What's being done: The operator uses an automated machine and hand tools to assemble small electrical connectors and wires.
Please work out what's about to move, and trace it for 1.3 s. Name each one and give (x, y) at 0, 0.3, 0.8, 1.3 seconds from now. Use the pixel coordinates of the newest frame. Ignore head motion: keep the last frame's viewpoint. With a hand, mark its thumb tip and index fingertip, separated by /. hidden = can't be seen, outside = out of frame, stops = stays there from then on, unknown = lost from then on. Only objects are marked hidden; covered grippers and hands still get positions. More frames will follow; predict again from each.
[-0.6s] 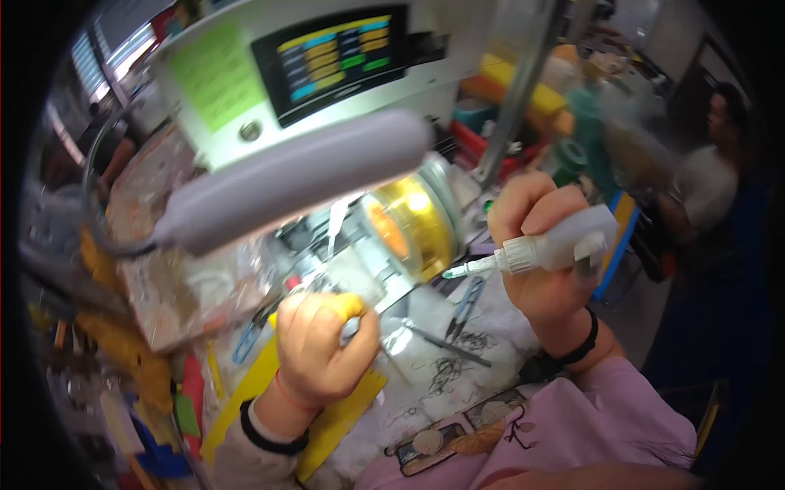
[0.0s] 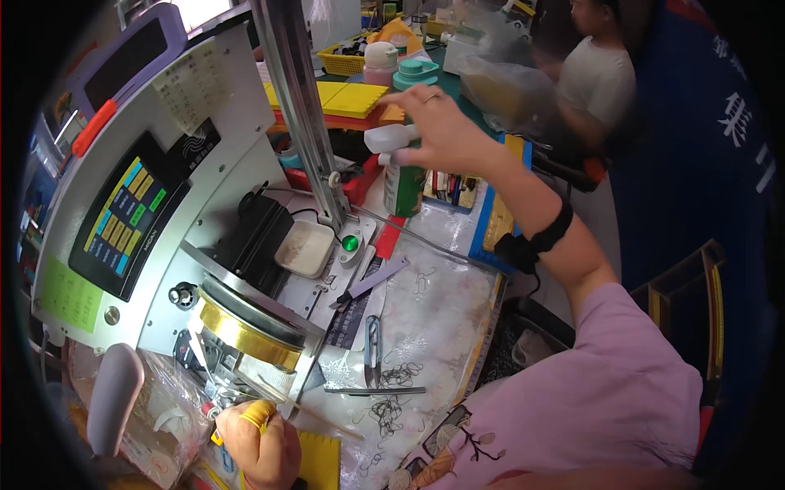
translucent yellow lighter: hidden (468, 171) (475, 140) (468, 147)
right hand: (396, 145)/(395, 108) (477, 177)/(473, 169) (475, 122)/(461, 138) (466, 119)/(457, 149)

